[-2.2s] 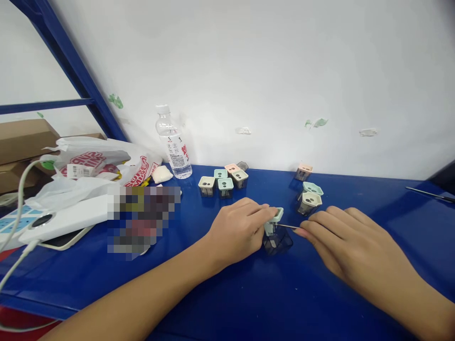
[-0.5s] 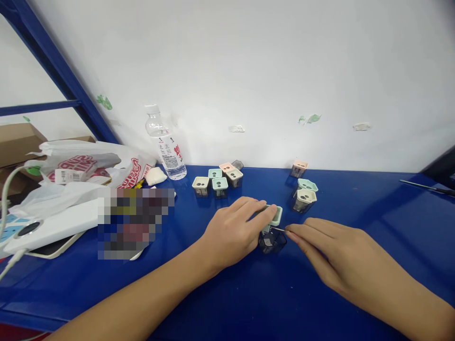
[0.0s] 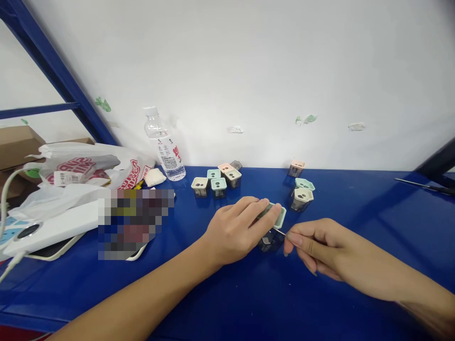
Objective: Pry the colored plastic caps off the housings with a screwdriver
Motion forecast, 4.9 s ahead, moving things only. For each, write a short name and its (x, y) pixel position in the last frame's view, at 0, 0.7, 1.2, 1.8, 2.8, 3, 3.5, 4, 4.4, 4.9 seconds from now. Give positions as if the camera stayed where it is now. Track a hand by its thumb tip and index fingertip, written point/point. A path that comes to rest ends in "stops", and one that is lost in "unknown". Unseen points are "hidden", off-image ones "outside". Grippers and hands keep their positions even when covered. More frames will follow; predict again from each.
small thin screwdriver: (286, 236) (285, 227) (282, 227) (282, 225) (298, 224) (287, 215) (307, 222) (307, 229) (311, 220) (301, 239)
mint green plastic cap: (277, 217) (273, 216) (273, 215) (273, 215) (270, 213) (269, 214) (276, 218) (281, 210) (277, 209) (288, 238)
left hand: (261, 216)/(280, 209) (258, 214)/(276, 205) (257, 214)/(276, 206) (257, 214)/(276, 205) (255, 212)/(273, 203) (256, 212)/(273, 203) (264, 217)/(285, 197) (281, 222)/(284, 191) (275, 217)/(279, 192) (279, 234)/(300, 215)
right hand: (286, 233)/(291, 259) (301, 230)/(291, 233) (291, 226)/(297, 238) (291, 226)/(289, 231) (318, 230)/(281, 223) (319, 223)/(287, 212) (287, 230)/(283, 212) (290, 228)/(281, 213) (299, 218)/(291, 229) (299, 234)/(300, 254)

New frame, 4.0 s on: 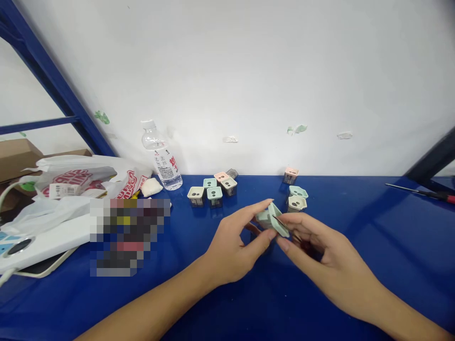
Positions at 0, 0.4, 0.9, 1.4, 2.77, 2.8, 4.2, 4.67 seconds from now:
small thin screwdriver: (299, 239) (302, 230) (293, 249) (307, 222) (287, 217) (286, 218) (278, 217) (280, 212)
mint green plastic cap: (274, 220) (270, 220) (281, 249) (270, 221) (275, 228) (274, 228) (281, 200) (281, 200)
dark translucent housing: (264, 245) (264, 245) (264, 245) (264, 245) (264, 245) (264, 245) (278, 211) (278, 211)
gray-beige plastic cap: (231, 172) (231, 172) (231, 172) (231, 172) (231, 172) (231, 172) (233, 172) (249, 167)
left hand: (274, 233)/(276, 202) (267, 228)/(271, 202) (272, 245)/(291, 225) (265, 224)/(263, 208) (262, 231)/(263, 227) (263, 231)/(262, 226) (238, 174)/(225, 168) (246, 176)/(243, 169)
right hand: (283, 238)/(274, 223) (290, 228)/(284, 239) (291, 244)/(292, 264) (283, 231)/(277, 218) (269, 218)/(267, 219) (268, 218)/(267, 220) (278, 226)/(275, 225) (289, 218)/(276, 216)

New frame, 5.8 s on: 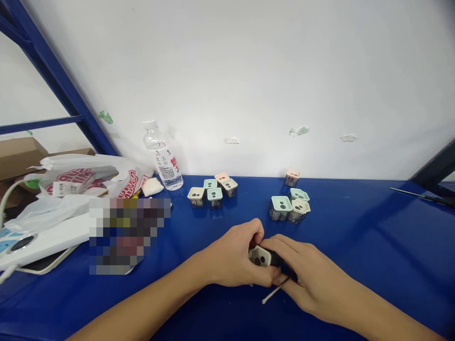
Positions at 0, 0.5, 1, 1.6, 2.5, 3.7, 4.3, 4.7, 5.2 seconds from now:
small thin screwdriver: (279, 287) (279, 266) (280, 244) (277, 249) (272, 236) stops
gray-beige plastic cap: (260, 257) (257, 253) (255, 241) (259, 232) (244, 218) stops
dark translucent housing: (274, 260) (269, 253) (272, 238) (257, 244) (256, 239) stops
left hand: (276, 279)/(256, 246) (274, 281)/(261, 245) (268, 267)/(262, 234) (255, 236)/(258, 235) (249, 217)/(239, 215) stops
right hand: (278, 273)/(262, 264) (275, 261)/(257, 253) (267, 245)/(260, 239) (266, 251)/(269, 248) (276, 238)/(278, 257) (285, 238)/(274, 235) (278, 236)/(279, 239) (278, 232)/(284, 242) (280, 235)/(280, 237)

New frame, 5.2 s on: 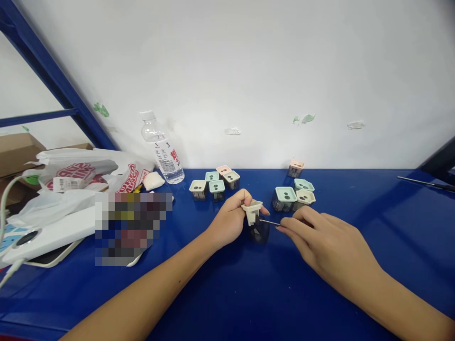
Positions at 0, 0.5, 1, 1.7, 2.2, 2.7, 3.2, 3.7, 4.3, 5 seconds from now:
small thin screwdriver: (277, 224) (277, 226) (278, 226) (278, 227) (276, 228) (273, 226) (272, 224) (275, 225) (275, 225) (289, 234)
gray-beige plastic cap: (252, 209) (256, 211) (254, 210) (257, 210) (257, 210) (254, 213) (254, 212) (255, 211) (255, 211) (263, 214)
left hand: (255, 209)/(246, 207) (257, 207)/(250, 210) (258, 206)/(249, 209) (261, 207)/(251, 210) (257, 209)/(252, 210) (255, 214)/(249, 210) (252, 216)/(248, 209) (255, 213)/(249, 211) (258, 210)/(249, 209) (266, 210)/(260, 211)
right hand: (285, 225)/(285, 227) (288, 227)/(279, 225) (289, 229)/(279, 224) (289, 230)/(280, 229) (289, 231)/(278, 237) (293, 232)/(277, 224) (288, 226)/(279, 226) (280, 226)/(282, 227) (286, 225)/(280, 225) (285, 225)/(272, 208)

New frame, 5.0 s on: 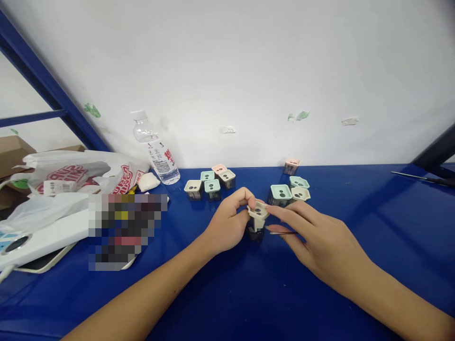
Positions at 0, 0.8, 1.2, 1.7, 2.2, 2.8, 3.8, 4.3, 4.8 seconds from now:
small thin screwdriver: (283, 233) (305, 224) (286, 215) (294, 222) (292, 230) (287, 233) (287, 229) (274, 222) (273, 227)
gray-beige plastic cap: (257, 213) (275, 212) (261, 204) (262, 211) (271, 220) (273, 222) (263, 216) (251, 224) (253, 229)
left hand: (260, 209)/(254, 210) (271, 213)/(272, 208) (254, 200)/(255, 199) (257, 204)/(258, 205) (265, 210)/(266, 196) (272, 214)/(270, 195) (265, 234)/(255, 212) (259, 227)/(250, 217) (273, 241)/(255, 222)
right hand: (280, 224)/(266, 207) (279, 222)/(276, 222) (289, 213)/(281, 223) (281, 218)/(286, 237) (276, 232)/(273, 227) (278, 233)/(280, 234) (281, 229)/(273, 228) (281, 230)/(271, 221) (283, 233)/(274, 224)

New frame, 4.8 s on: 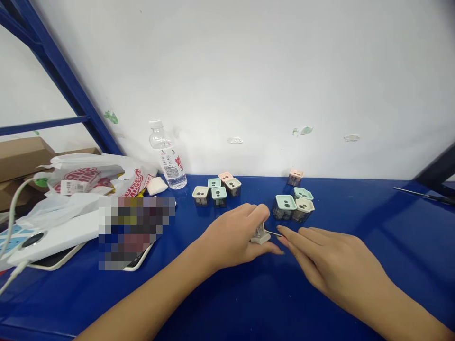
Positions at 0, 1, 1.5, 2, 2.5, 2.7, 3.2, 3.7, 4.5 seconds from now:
small thin screwdriver: (279, 235) (279, 247) (277, 252) (277, 256) (276, 254) (294, 245) (297, 227) (286, 217) (285, 219)
gray-beige plastic cap: (260, 236) (261, 251) (260, 256) (261, 260) (262, 258) (256, 242) (275, 234) (273, 227) (272, 230)
left hand: (279, 249)/(262, 229) (273, 256)/(264, 244) (272, 266)/(261, 247) (270, 270)/(261, 251) (280, 276)/(264, 247) (288, 266)/(256, 230) (260, 203)/(262, 220) (265, 221)/(261, 221) (266, 232)/(269, 223)
right hand: (289, 241)/(280, 233) (287, 252)/(280, 256) (284, 254)/(276, 259) (285, 259)/(279, 263) (284, 258)/(280, 272) (280, 250)/(273, 253) (281, 228)/(278, 237) (275, 219)/(278, 238) (272, 218)/(279, 239)

